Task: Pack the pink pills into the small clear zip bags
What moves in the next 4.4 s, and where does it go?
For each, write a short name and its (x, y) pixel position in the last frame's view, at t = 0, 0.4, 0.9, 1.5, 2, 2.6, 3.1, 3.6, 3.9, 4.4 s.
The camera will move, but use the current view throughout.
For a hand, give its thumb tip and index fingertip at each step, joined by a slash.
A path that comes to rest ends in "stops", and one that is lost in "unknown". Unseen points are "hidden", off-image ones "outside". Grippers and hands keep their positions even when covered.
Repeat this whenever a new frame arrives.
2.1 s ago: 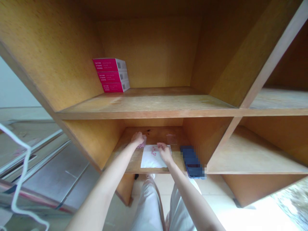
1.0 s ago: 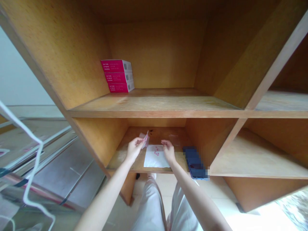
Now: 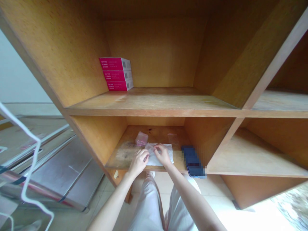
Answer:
left hand: (148, 157)/(151, 156) (151, 149)/(151, 151) (152, 147)/(152, 150) (152, 148)/(152, 151) (151, 149)/(151, 152) (152, 150)/(152, 154) stops

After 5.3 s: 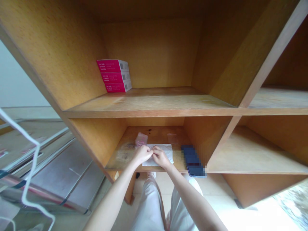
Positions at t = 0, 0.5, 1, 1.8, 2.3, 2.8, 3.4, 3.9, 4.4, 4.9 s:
small clear zip bag: (152, 155) (152, 156) (142, 143) (150, 145) (149, 145) (147, 148) (145, 148) stops
left hand: (150, 152)/(149, 157) (152, 152)/(150, 157) (137, 140)/(137, 146) (132, 144)/(134, 149) (148, 149)/(150, 149) (148, 152)/(146, 141) (147, 150)/(145, 143) stops
right hand: (154, 154)/(150, 156) (151, 155)/(149, 157) (150, 154)/(149, 150) (153, 146)/(152, 145) (150, 143)/(149, 140) (150, 150)/(146, 146) (150, 150)/(146, 146) (162, 137)/(158, 135) (161, 140)/(157, 137) (160, 140)/(157, 137)

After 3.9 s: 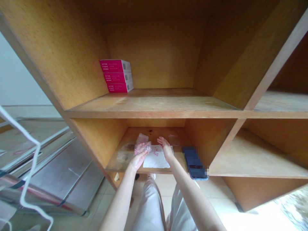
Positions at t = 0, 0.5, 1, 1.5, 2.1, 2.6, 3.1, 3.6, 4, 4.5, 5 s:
small clear zip bag: (145, 148) (145, 148) (145, 148) (145, 148) (148, 149) (150, 150) stops
left hand: (146, 151)/(144, 144) (147, 151)/(144, 144) (146, 151)/(144, 144) (147, 152)/(144, 145) (152, 155)/(151, 148) (152, 155)/(151, 147) (153, 154)/(152, 145) (153, 153)/(152, 146) (155, 157)/(154, 144) stops
right hand: (163, 139)/(159, 137) (162, 142)/(158, 138) (162, 141)/(158, 138) (163, 142)/(158, 139) (157, 143)/(153, 142) (159, 142)/(153, 141) stops

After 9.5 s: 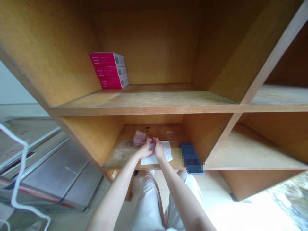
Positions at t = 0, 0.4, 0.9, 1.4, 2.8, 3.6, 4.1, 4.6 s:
small clear zip bag: (151, 145) (151, 146) (149, 147) (146, 147) (145, 147) (145, 146) (146, 143) (149, 143)
left hand: (155, 151)/(154, 142) (154, 150)/(153, 141) (154, 151)/(150, 143) (152, 150)/(149, 142) (151, 150)/(147, 142) (151, 149)/(148, 141) (151, 148)/(147, 138) (152, 149)/(148, 137)
right hand: (158, 139)/(152, 138) (158, 139)/(153, 138) (158, 141)/(156, 138) (153, 146)/(151, 146) (157, 146)/(153, 145) (157, 147)/(154, 144) (157, 143)/(156, 144) (155, 145)/(153, 147)

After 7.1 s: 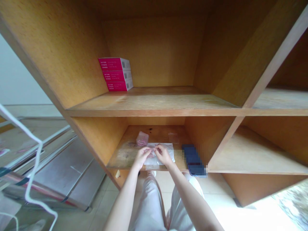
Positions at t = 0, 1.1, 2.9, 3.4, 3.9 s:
small clear zip bag: (152, 152) (153, 153) hidden (170, 136) (169, 136)

